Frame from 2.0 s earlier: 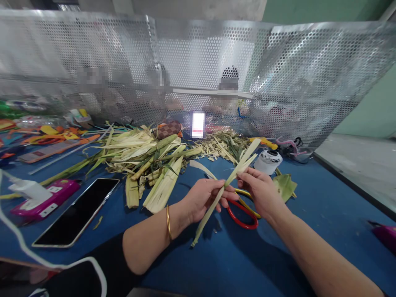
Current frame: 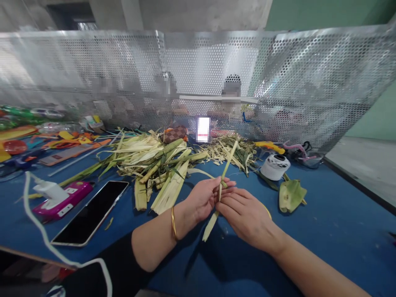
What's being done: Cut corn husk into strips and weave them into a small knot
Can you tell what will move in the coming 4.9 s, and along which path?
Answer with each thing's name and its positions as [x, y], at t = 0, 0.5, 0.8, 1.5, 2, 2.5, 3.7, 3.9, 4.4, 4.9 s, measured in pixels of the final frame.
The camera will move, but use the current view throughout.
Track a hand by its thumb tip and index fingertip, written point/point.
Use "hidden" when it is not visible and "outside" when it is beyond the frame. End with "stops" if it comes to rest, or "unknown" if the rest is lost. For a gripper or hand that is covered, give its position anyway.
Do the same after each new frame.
pale green corn husk strips: [222, 181] [219, 189] [229, 190] [213, 181] [217, 184] [227, 186] [229, 192] [231, 194] [235, 193] [236, 190]
left hand: [221, 179]/[228, 182] [228, 186]/[232, 186] [240, 197]/[241, 201] [218, 177]/[225, 180] [220, 178]/[227, 182] [226, 179]/[236, 186] [235, 191]/[237, 201] [239, 200]/[241, 206] [240, 193]/[237, 198] [237, 197]/[239, 193]
right hand: [222, 209]/[213, 209] [224, 214]/[212, 213] [237, 186]/[232, 182] [223, 206]/[218, 210] [219, 210]/[208, 210] [228, 187]/[230, 192] [238, 190]/[232, 193] [237, 189]/[238, 198] [239, 186]/[243, 195] [240, 186]/[241, 193]

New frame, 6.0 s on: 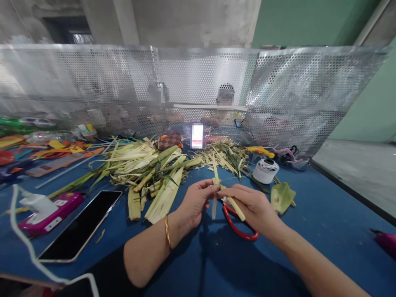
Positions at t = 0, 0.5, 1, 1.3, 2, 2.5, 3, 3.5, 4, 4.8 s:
pale green corn husk strips: [218, 185] [223, 185] [226, 188] [225, 188] [226, 192] [230, 207] [236, 216] [239, 215] [222, 193] [218, 190]
left hand: [223, 187]/[221, 185] [226, 191]/[224, 190] [228, 193]/[226, 192] [227, 192]/[226, 193] [228, 195]/[229, 200] [230, 215]/[235, 222] [234, 225]/[240, 231] [240, 224]/[244, 226] [232, 197]/[228, 202] [227, 188]/[221, 191]
right hand: [229, 197]/[218, 197] [237, 184]/[237, 191] [234, 188]/[236, 196] [233, 189]/[235, 197] [231, 190]/[232, 192] [229, 194]/[235, 204] [230, 188]/[236, 198] [253, 170]/[254, 181] [263, 167]/[261, 173] [232, 192]/[234, 199]

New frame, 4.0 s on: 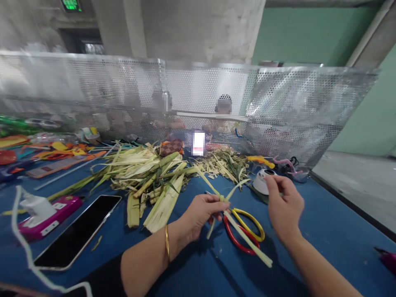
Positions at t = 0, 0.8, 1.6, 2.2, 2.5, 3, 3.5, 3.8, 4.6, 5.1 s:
pale green corn husk strips: [223, 202] [219, 198] [218, 196] [219, 198] [223, 201] [232, 217] [231, 217] [225, 210] [220, 200] [221, 201]
left hand: [234, 207]/[229, 212] [229, 197]/[223, 199] [225, 193]/[221, 191] [225, 197]/[222, 197] [230, 205]/[226, 206] [245, 228]/[238, 235] [246, 231]/[238, 241] [237, 210]/[228, 221] [225, 194]/[225, 203] [228, 201]/[225, 205]
right hand: [264, 178]/[262, 183] [234, 201]/[236, 209] [213, 224]/[223, 243] [226, 203]/[231, 214] [233, 199]/[233, 206] [226, 207]/[229, 212] [229, 200]/[232, 208] [232, 208]/[232, 216] [228, 206]/[233, 215] [232, 202]/[231, 207]

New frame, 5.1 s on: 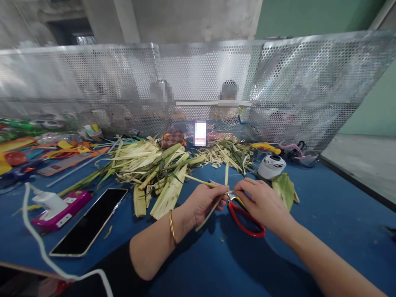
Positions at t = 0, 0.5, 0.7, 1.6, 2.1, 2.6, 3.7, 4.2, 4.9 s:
pale green corn husk strips: [225, 189] [226, 187] [226, 188] [227, 186] [232, 193] [233, 195] [229, 187] stops
left hand: [232, 189]/[229, 193] [235, 194]/[231, 190] [234, 191]/[228, 186] [229, 186]/[231, 188] [238, 196]/[235, 199] [242, 196]/[238, 202] [232, 183]/[233, 192] [230, 188]/[228, 197] [233, 186]/[232, 198]
right hand: [237, 190]/[236, 195] [227, 207]/[225, 212] [229, 210]/[227, 217] [233, 191]/[235, 201] [232, 189]/[231, 193] [235, 184]/[237, 195] [241, 183]/[240, 192] [235, 191]/[241, 202] [234, 186]/[233, 195]

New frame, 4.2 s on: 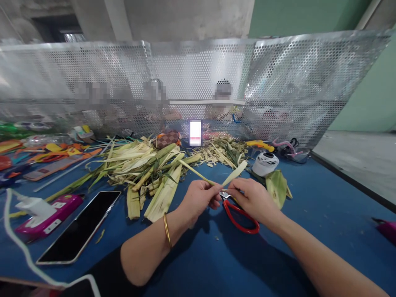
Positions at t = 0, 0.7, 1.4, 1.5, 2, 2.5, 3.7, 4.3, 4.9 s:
pale green corn husk strips: [222, 186] [223, 188] [217, 186] [217, 188] [233, 203] [210, 186] [223, 190] [219, 186] [217, 187]
left hand: [224, 186]/[222, 196] [226, 185]/[226, 197] [223, 185]/[221, 192] [221, 184]/[221, 193] [235, 218]/[233, 229] [210, 182]/[216, 186] [225, 182]/[230, 192] [226, 187]/[225, 187] [224, 189]/[220, 187]
right hand: [229, 189]/[235, 200] [228, 184]/[227, 193] [227, 197]/[231, 206] [228, 195]/[233, 205] [225, 192]/[227, 199] [223, 198]/[221, 203] [230, 184]/[230, 191] [224, 186]/[227, 193] [225, 193]/[217, 194]

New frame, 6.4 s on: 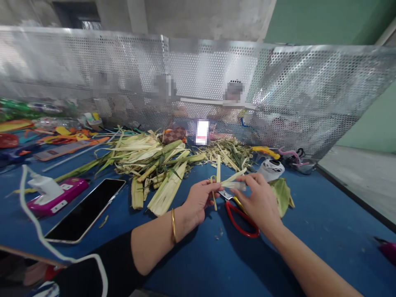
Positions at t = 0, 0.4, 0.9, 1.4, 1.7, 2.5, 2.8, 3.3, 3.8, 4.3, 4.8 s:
pale green corn husk strips: [219, 183] [218, 183] [223, 186] [225, 186] [227, 189] [234, 203] [231, 199] [227, 193] [226, 190] [224, 188] [219, 186]
left hand: [223, 185]/[220, 187] [224, 185]/[222, 187] [227, 188]/[227, 189] [225, 191]/[226, 190] [225, 195]/[228, 195] [231, 210]/[237, 216] [237, 205]/[233, 213] [234, 197]/[229, 205] [232, 195]/[228, 199] [231, 192]/[227, 196] [228, 183]/[225, 188]
right hand: [233, 185]/[236, 182] [222, 196]/[223, 207] [241, 179]/[237, 180] [231, 190]/[233, 201] [230, 192]/[234, 202] [239, 180]/[242, 188] [238, 181]/[237, 186] [236, 186]/[237, 192] [215, 212]/[214, 213] [214, 213]/[212, 210] [214, 228]/[210, 227]

